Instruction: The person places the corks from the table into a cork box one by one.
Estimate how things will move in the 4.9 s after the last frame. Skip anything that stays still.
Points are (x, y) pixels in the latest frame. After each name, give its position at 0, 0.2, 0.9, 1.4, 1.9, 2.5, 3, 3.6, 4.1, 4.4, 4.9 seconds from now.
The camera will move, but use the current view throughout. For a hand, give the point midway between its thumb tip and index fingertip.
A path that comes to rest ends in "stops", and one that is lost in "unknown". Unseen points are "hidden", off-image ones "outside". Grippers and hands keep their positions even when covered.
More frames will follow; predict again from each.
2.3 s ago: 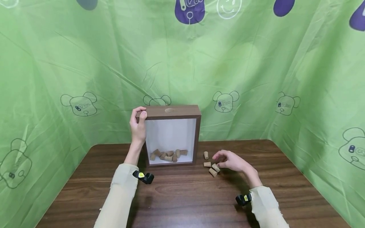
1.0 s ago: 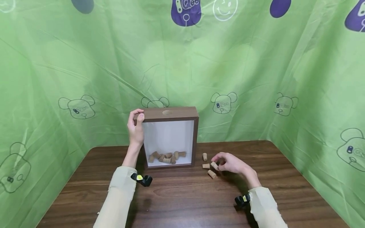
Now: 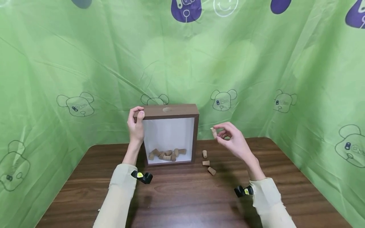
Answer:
tan cork: (214, 133) (210, 124) (190, 106) (171, 103) (166, 106) hidden hidden hidden hidden hidden hidden
right hand: (215, 133) (211, 125) (190, 106) (171, 104) (167, 105) (182, 105) (198, 110) (206, 124) (204, 143) (203, 150) (204, 153)

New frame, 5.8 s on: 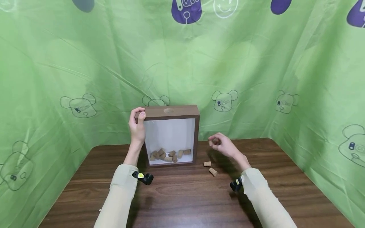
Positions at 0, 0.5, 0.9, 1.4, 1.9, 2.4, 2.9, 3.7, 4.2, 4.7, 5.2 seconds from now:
tan cork: (210, 143) (210, 126) (208, 111) (188, 106) (174, 103) (169, 109) hidden hidden hidden hidden hidden
right hand: (210, 144) (209, 125) (207, 110) (189, 106) (172, 104) (167, 109) (178, 110) (197, 126) (199, 138) (200, 148) (204, 158)

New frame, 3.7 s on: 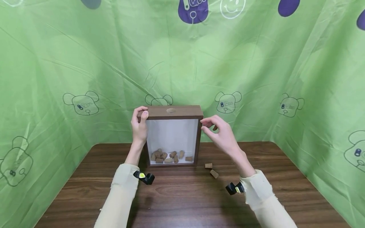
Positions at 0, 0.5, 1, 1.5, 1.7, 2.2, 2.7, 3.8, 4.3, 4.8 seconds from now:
tan cork: (208, 165) (208, 165) (208, 165) (208, 165) (208, 165) (208, 165) (208, 165) (207, 154) (207, 147) (207, 134)
right hand: (201, 126) (202, 138) (203, 149) (206, 159) (207, 161) (208, 165) (208, 166) (206, 155) (207, 149) (208, 136)

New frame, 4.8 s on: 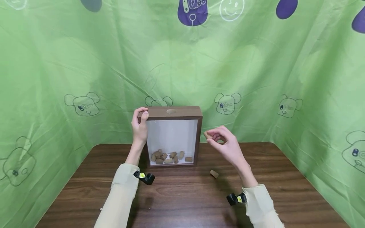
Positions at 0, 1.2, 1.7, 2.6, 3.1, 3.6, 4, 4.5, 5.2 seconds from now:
tan cork: (207, 136) (181, 106) (173, 107) hidden hidden hidden hidden hidden hidden
right hand: (208, 138) (180, 108) (172, 109) (179, 112) (192, 121) (200, 133) (203, 145) (206, 155) (212, 173)

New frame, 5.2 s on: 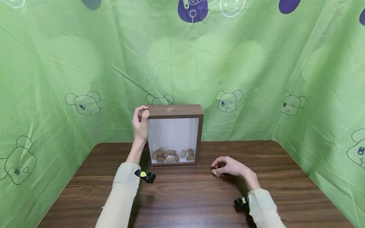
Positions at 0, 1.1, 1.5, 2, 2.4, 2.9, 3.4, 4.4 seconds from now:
tan cork: (215, 172) (214, 151) (214, 139) (209, 122) (198, 104) (177, 99) (170, 106) hidden
right hand: (213, 171) (213, 152) (213, 140) (209, 123) (199, 106) (177, 99) (169, 105) (186, 108)

